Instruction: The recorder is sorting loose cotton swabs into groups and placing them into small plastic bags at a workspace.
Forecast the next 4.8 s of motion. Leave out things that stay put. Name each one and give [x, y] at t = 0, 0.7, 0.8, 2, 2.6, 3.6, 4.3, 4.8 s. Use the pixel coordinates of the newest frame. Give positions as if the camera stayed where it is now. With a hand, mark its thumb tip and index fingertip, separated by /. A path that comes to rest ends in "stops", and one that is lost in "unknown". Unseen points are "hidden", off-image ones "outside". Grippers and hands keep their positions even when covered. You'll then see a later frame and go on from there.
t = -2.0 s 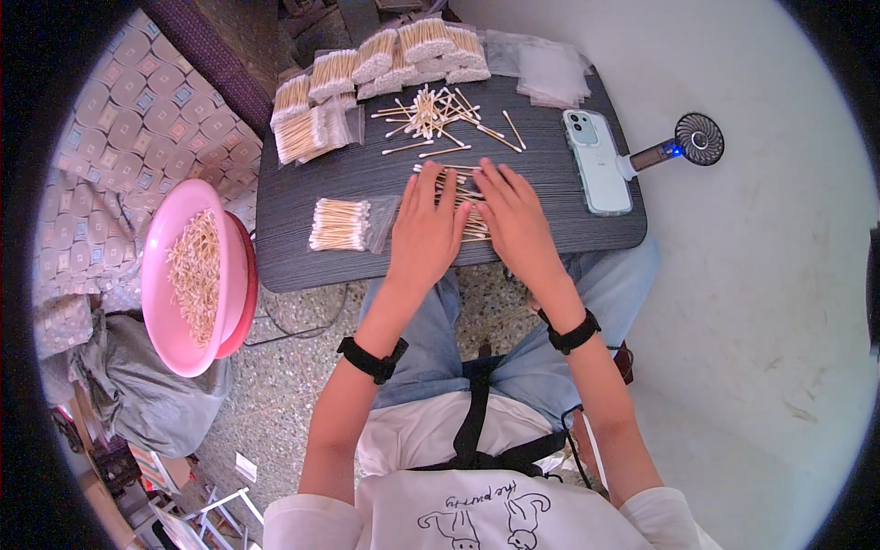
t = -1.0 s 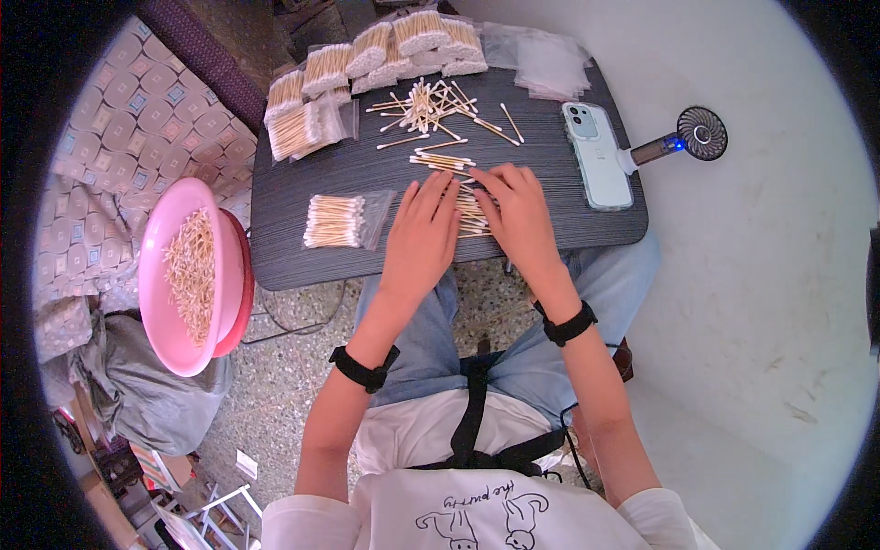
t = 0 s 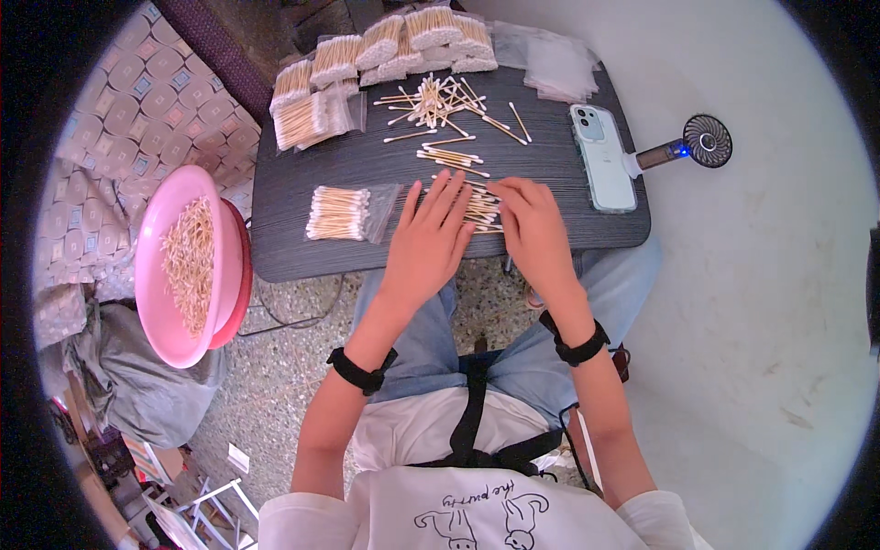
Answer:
left hand: [465, 223]/[465, 186] [471, 216]/[464, 180] [470, 216]/[463, 180] [469, 210]/[460, 173] [456, 189]/[448, 155] [461, 220]/[454, 182] [447, 219]/[450, 185] [452, 217]/[453, 190]
right hand: [504, 209]/[494, 184] [488, 192]/[488, 182] [487, 190]/[488, 182] [492, 208]/[488, 189] [469, 205]/[465, 178] [480, 222]/[476, 192] [483, 210]/[486, 200] [477, 212]/[481, 206]

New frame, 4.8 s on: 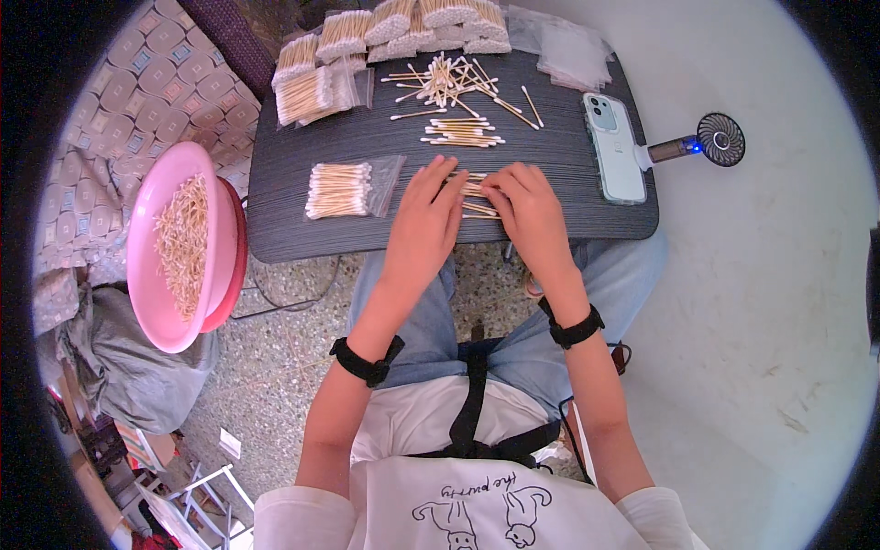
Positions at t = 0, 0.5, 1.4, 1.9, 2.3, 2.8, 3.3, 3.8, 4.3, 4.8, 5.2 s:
left hand: [458, 199]/[461, 172] [468, 174]/[471, 161] [472, 189]/[472, 158] [474, 185]/[467, 151] [467, 182]/[462, 147] [464, 206]/[461, 169] [463, 203]/[454, 160] [464, 205]/[461, 166] unknown
right hand: [485, 195]/[489, 189] [490, 174]/[494, 169] [496, 178]/[489, 157] [498, 178]/[492, 153] [497, 183]/[497, 163] [517, 189]/[511, 171] [507, 191]/[499, 175] [498, 193]/[492, 175] [491, 204]/[494, 182] stops

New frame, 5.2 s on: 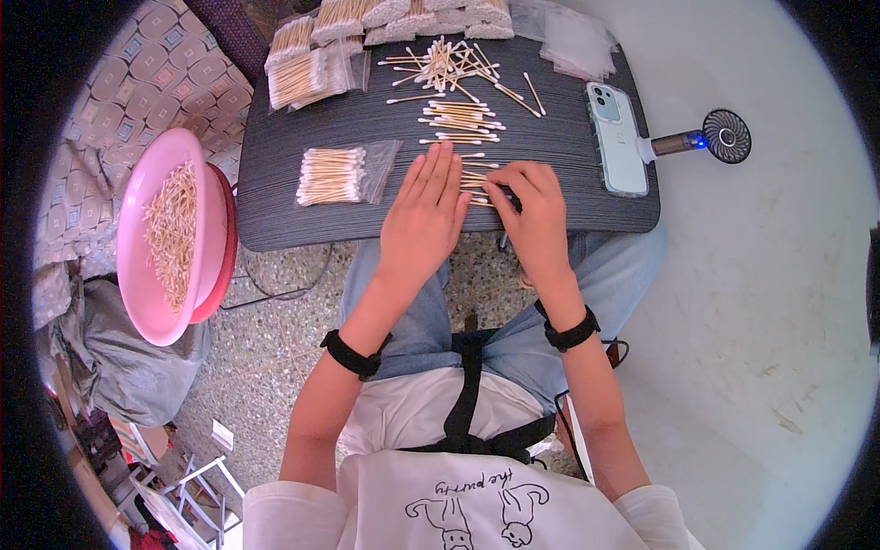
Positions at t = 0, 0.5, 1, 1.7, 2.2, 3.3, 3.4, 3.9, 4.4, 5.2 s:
right hand: [490, 189]/[494, 176] [491, 191]/[491, 175] [493, 197]/[485, 181] [509, 180]/[507, 171] [502, 193]/[497, 177] [490, 179]/[495, 175] [490, 178]/[495, 174] [493, 180]/[491, 171] [478, 188]/[485, 144] [474, 169]/[488, 121]

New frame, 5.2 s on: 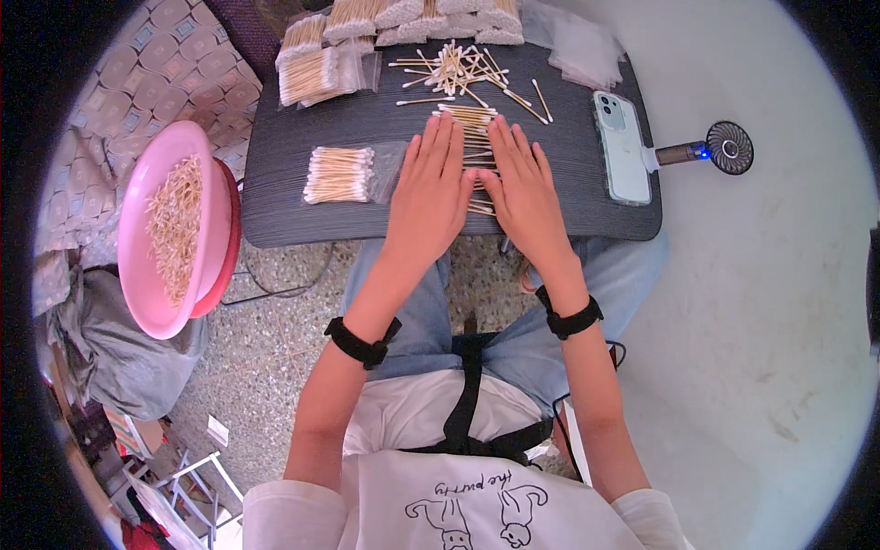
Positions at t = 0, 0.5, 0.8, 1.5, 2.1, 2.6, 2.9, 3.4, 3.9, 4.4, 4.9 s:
left hand: [469, 170]/[455, 124] [469, 167]/[463, 131] [471, 168]/[462, 133] [452, 191]/[455, 143] [468, 161]/[451, 116] [463, 162]/[459, 128] [457, 142]/[446, 107] [456, 142]/[446, 107] [455, 124]/[446, 98] [455, 122]/[453, 95] [467, 205]/[468, 159]

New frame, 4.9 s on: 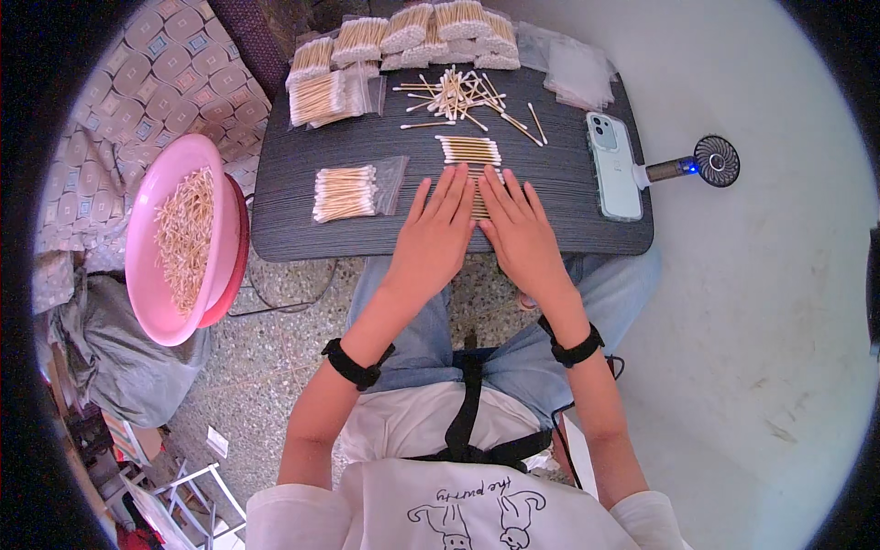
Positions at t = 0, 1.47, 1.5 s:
bunch of wooden cotton swabs: [476, 184] [479, 210] [479, 209]
left hand: [467, 224]/[468, 180] [459, 217]/[460, 204] [459, 215]/[460, 205]
right hand: [481, 223]/[483, 178] [488, 217]/[485, 200] [488, 217]/[485, 199]

